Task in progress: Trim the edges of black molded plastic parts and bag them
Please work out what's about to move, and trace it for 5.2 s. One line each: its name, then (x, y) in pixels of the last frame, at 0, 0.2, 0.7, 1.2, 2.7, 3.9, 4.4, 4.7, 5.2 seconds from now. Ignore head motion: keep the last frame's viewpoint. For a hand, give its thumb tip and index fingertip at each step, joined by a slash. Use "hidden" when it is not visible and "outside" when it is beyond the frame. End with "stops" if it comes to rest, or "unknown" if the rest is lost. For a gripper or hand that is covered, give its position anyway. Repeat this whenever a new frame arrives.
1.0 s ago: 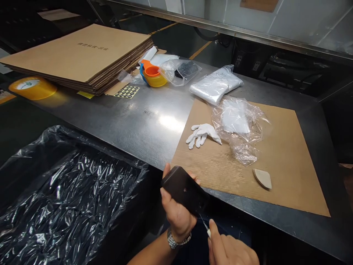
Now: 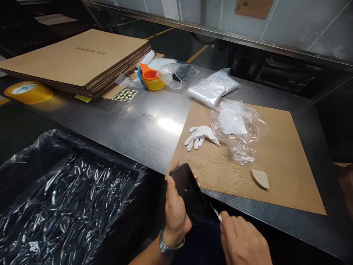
black molded plastic part: (189, 191) (191, 193) (190, 194) (192, 194) (199, 189) (218, 220) (223, 230) (220, 227) (217, 220)
cream-handled trimming knife: (221, 219) (221, 220) (219, 224) (220, 221) (233, 245) (292, 195) stops
left hand: (171, 175)/(177, 162) (177, 173)/(182, 160) (174, 175)/(180, 162) (176, 174)/(182, 163) (187, 170)/(192, 160) (225, 191)/(239, 192) (225, 197)/(241, 232) (224, 195)/(238, 200) (219, 189)/(223, 182)
right hand: (226, 224)/(220, 217) (228, 227)/(220, 214) (223, 230)/(220, 214) (225, 226)/(222, 212) (227, 224)/(222, 250) (222, 221)/(221, 204) (239, 194)/(233, 199) (231, 218)/(234, 189) (228, 207)/(229, 187)

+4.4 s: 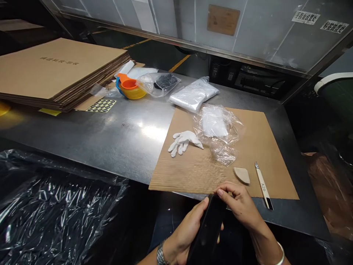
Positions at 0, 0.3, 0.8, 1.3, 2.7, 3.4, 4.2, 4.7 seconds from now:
black molded plastic part: (208, 230) (206, 228) (203, 221) (196, 209) (210, 168) stops
small clear plastic bag: hidden hidden hidden hidden (220, 133) (233, 134) (220, 145) (204, 156)
left hand: (207, 197)/(222, 226) (206, 195)/(220, 197) (201, 189)/(206, 183) (192, 180)/(205, 178) (214, 139)/(217, 132) (229, 131)/(230, 137) (225, 150)/(222, 158) (191, 154)/(198, 149)
right hand: (218, 191)/(213, 197) (213, 215)/(214, 188) (210, 206)/(211, 187) (217, 204)/(211, 192) (230, 133)/(227, 135) (243, 135)/(241, 138) (221, 156)/(228, 161) (211, 162)/(211, 159)

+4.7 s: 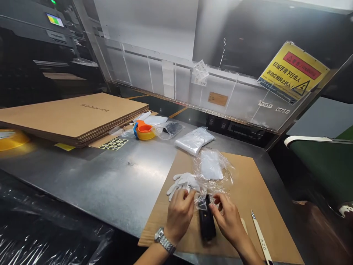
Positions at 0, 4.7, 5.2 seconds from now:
right hand: (210, 207)/(210, 204) (347, 187)/(332, 183) outside

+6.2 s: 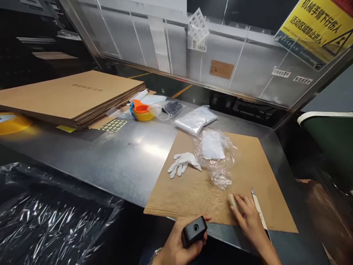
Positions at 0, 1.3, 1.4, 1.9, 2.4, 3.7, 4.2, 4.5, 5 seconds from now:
black molded plastic part: (194, 231) outside outside (179, 240) (177, 239) (177, 246) (170, 228) (174, 244) (185, 250)
beige wedge-shaped sanding block: (233, 202) (193, 263) (198, 256) (193, 236) (213, 251) (180, 257) (209, 235) (227, 195) (228, 196)
left hand: (203, 244)/(208, 220) outside outside (183, 250)/(187, 202) (174, 203)/(193, 204) (187, 211)/(196, 205) (175, 204)/(180, 204) (187, 224)/(186, 217) (187, 227)/(202, 234)
right hand: (234, 208)/(231, 196) outside/(180, 254) outside/(184, 245) (197, 250)/(194, 219) outside/(210, 238) outside/(178, 250) (214, 240)/(209, 228) (227, 195)/(229, 188) (203, 231)/(199, 224)

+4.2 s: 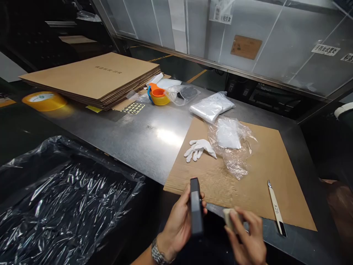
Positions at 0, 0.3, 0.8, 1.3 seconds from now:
black molded plastic part: (196, 207) (200, 221) (211, 233) (213, 238)
beige wedge-shaped sanding block: (231, 219) (245, 184) (250, 185) (250, 185)
left hand: (195, 186)/(199, 186) (207, 205)/(204, 199) (208, 208)/(221, 216) (212, 213)/(223, 226)
right hand: (232, 224)/(229, 212) (244, 184)/(246, 178) (225, 214)/(220, 207) (226, 221)/(226, 223)

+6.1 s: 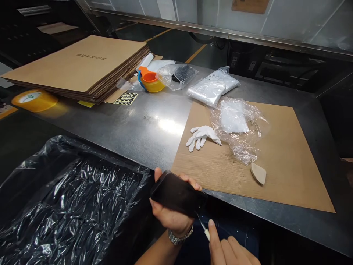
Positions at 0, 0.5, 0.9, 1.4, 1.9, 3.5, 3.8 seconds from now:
black molded plastic part: (178, 194) (178, 195) (185, 189) (192, 190) (193, 192) (201, 189) (208, 196)
cream-handled trimming knife: hidden hidden hidden (221, 223) (221, 226) hidden (287, 188)
left hand: (152, 196)/(158, 169) (152, 200)/(158, 172) (163, 183)/(168, 163) (177, 171)/(186, 157) (178, 172)/(187, 158) (190, 166)/(200, 156) (203, 171)/(219, 177)

